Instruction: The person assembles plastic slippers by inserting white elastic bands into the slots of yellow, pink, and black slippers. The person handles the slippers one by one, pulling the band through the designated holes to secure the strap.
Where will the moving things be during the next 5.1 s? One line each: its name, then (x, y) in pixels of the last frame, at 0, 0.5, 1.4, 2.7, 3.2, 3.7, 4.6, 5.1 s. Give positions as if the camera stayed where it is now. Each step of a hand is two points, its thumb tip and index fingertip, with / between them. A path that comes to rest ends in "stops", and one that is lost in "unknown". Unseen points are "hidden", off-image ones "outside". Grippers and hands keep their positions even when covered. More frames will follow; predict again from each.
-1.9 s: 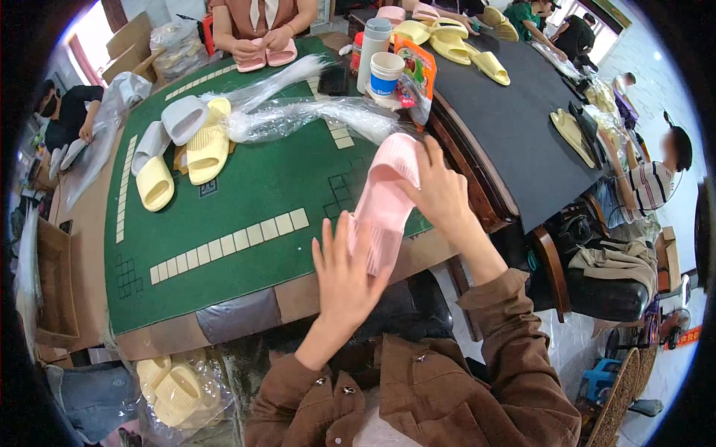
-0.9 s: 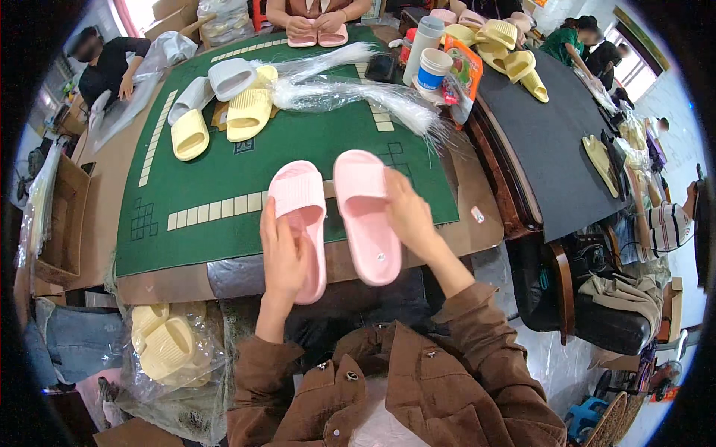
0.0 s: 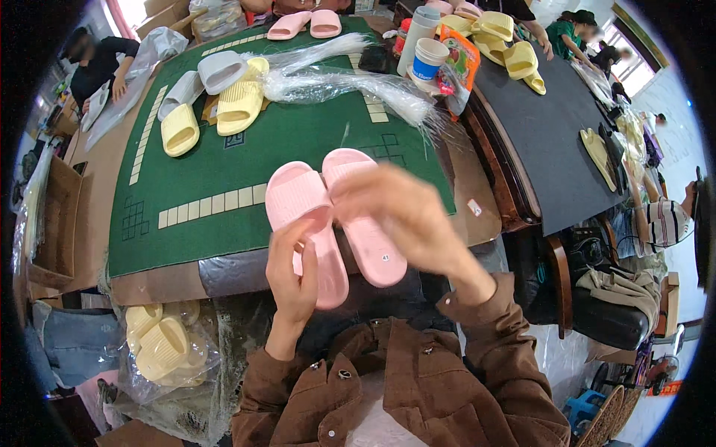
thin clear threading cord: (341, 151) hidden hidden (343, 210) (328, 167) (315, 151) (301, 169) (293, 168)
left hand: (307, 247)/(308, 222) (271, 246)/(280, 237) (328, 236)/(319, 228) (345, 205)/(332, 203) (345, 206)/(333, 205) (350, 205)/(331, 203) (314, 205)/(299, 177) (320, 191)/(304, 167)
right hand: (369, 214)/(340, 207) (381, 300)/(352, 282) (385, 226)/(378, 221) (352, 219)/(352, 208) (323, 164)/(339, 165) (315, 136)/(315, 142) (304, 170)/(310, 168) (297, 168)/(305, 161)

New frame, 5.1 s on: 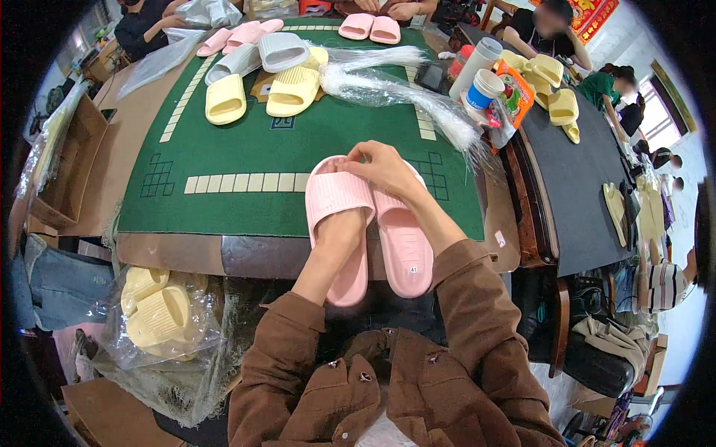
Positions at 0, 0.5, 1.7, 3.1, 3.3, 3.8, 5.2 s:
pink slipper: (340, 225) (341, 246) (338, 229) (338, 229) (338, 229) (338, 229) (360, 227)
thin clear threading cord: (340, 164) (361, 152) (382, 140) (374, 146) (373, 146) (375, 150) (380, 142)
left hand: (362, 192)/(350, 166) (363, 237)/(358, 215) (378, 146)/(377, 145) (366, 148)/(368, 147) (366, 149)/(368, 148) (370, 152)/(368, 149) (391, 177)/(390, 146)
right hand: (345, 166)/(352, 161) (366, 144)/(368, 145) (386, 137)/(384, 137) (380, 149)/(381, 148) (379, 149)/(381, 148) (380, 151)/(380, 150) (382, 142)/(383, 138)

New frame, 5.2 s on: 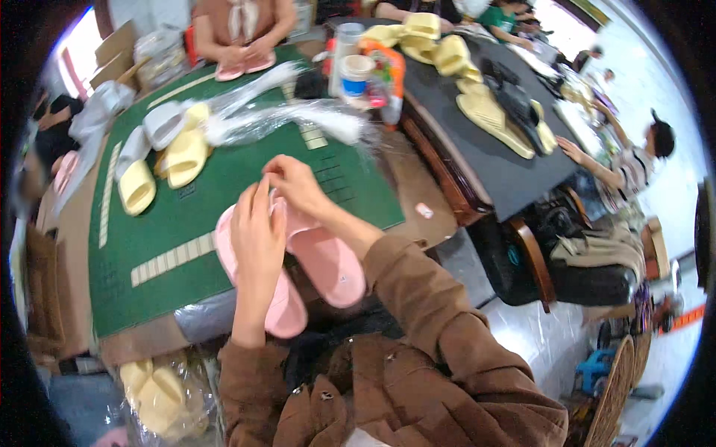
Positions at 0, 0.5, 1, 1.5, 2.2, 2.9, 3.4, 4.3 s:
pink slipper: (257, 268) (247, 271) (92, 307) (99, 320) stops
pink slipper: (319, 248) (292, 236) (110, 287) stops
black slipper: (507, 101) (507, 101) (496, 99) (404, 156) (297, 244) (284, 266) (271, 270) (265, 257)
black slipper: (512, 85) (512, 85) (505, 93) (448, 136) (253, 169) (294, 141) (319, 209) (308, 235)
thin clear threading cord: (266, 175) hidden hidden hidden (269, 191) (292, 181) (309, 232) hidden
left hand: (279, 207)/(265, 179) (334, 270)/(320, 240) (117, 296)/(111, 275) (151, 277)/(145, 255) (298, 254)/(274, 217) (277, 273)/(262, 235) (254, 273)/(244, 236) (251, 245)/(243, 215)
right hand: (267, 174)/(268, 170) (497, 128)/(497, 121) (501, 110)/(509, 115) (412, 185)/(432, 182) (293, 195)/(285, 189) (305, 139)/(285, 119) (358, 274)/(344, 253) (327, 225)/(327, 200)

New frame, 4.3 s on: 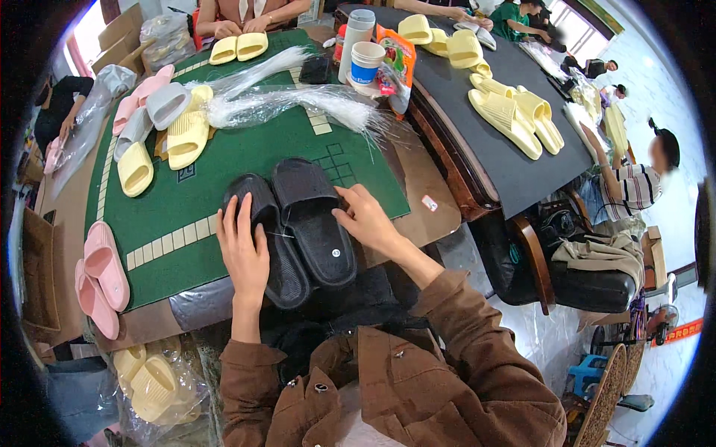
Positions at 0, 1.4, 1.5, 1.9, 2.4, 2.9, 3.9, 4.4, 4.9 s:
thin clear threading cord: hidden (577, 160) (566, 161) (456, 188) (308, 231) (272, 172) (254, 168) (263, 157) (271, 151)
left hand: (255, 227)/(248, 196) (256, 232)/(250, 197) (256, 232)/(250, 197) (268, 235)/(262, 195) (261, 276)/(270, 267) (292, 231)/(287, 240) (251, 172)/(249, 173) (244, 173)/(243, 172) (249, 174)/(249, 176)
right hand: (334, 211)/(336, 185) (610, 166)/(606, 151) (613, 166)/(609, 148) (402, 176)/(372, 165) (346, 155)/(335, 155) (277, 177)/(283, 171) (263, 169)/(265, 164) (270, 166)/(270, 166) (281, 160)/(281, 160)

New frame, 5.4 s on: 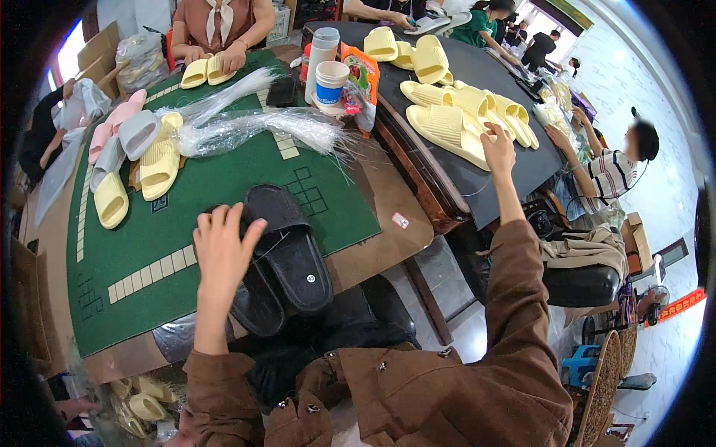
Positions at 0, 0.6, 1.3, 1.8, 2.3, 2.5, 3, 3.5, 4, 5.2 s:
black slipper: (244, 274) (210, 278) (84, 329) (89, 337) stops
black slipper: (288, 246) (263, 267) (103, 309) stops
yellow slipper: (447, 134) (420, 123) (333, 254) (246, 265) (250, 261) (251, 261) (258, 265) stops
yellow slipper: (445, 101) (437, 100) (344, 196) (279, 221) (297, 230) stops
thin clear threading cord: (478, 190) (404, 183) (270, 180) (223, 195) (242, 178) (234, 182) (236, 169) (244, 162) (247, 162) (220, 178)
left hand: (259, 224)/(238, 205) (231, 256)/(241, 226) (86, 309)/(75, 280) (249, 239)/(238, 213) (270, 232)/(259, 210) (262, 228)/(253, 210) (236, 191)/(234, 192) (234, 191)/(234, 194) (237, 192)/(235, 193) (228, 186)/(230, 186)
right hand: (481, 133)/(485, 124) (450, 111)/(450, 108) (364, 216)/(364, 201) (285, 236)/(276, 220) (246, 178)/(247, 176) (247, 189)/(247, 185) (242, 181)/(245, 176) (243, 180)/(247, 173) (244, 178)/(246, 173) (238, 192)/(239, 185)

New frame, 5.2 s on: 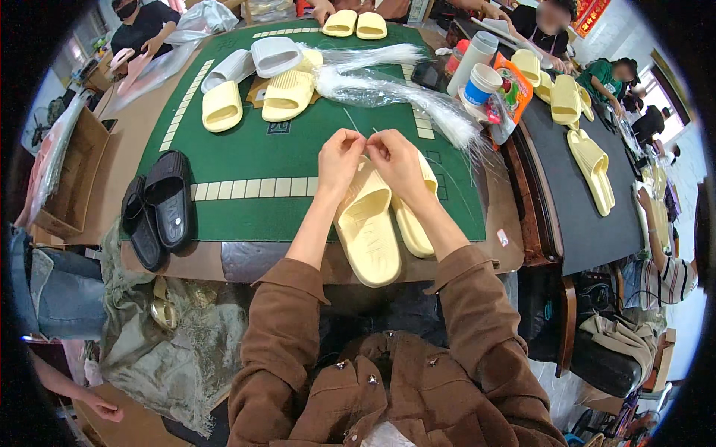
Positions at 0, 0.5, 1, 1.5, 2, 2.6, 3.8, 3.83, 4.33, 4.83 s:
yellow slipper: (415, 209) (415, 209) (415, 209) (415, 209) (415, 209) (415, 209) (415, 209) (415, 209) (415, 209) (413, 189)
thin clear threading cord: (357, 127) (357, 124) (356, 124) (383, 135) (378, 129) (385, 130) (389, 127) (388, 126) hidden hidden
left hand: (361, 138)/(362, 139) (362, 135)/(365, 140) (364, 137)/(367, 141) (373, 139)/(372, 140) (378, 143)/(376, 146) (380, 142)/(381, 147) (376, 150)/(372, 149) (374, 146)/(370, 144) (397, 144)/(394, 138) (418, 234)/(412, 201)
right hand: (371, 148)/(375, 142) (376, 144)/(377, 139) (378, 145)/(379, 140) (390, 139)/(388, 135) (384, 133)/(385, 133) (386, 132)/(389, 132) (394, 125)/(396, 127) (392, 125)/(395, 126) (400, 128)/(402, 126) (471, 116)/(468, 105)

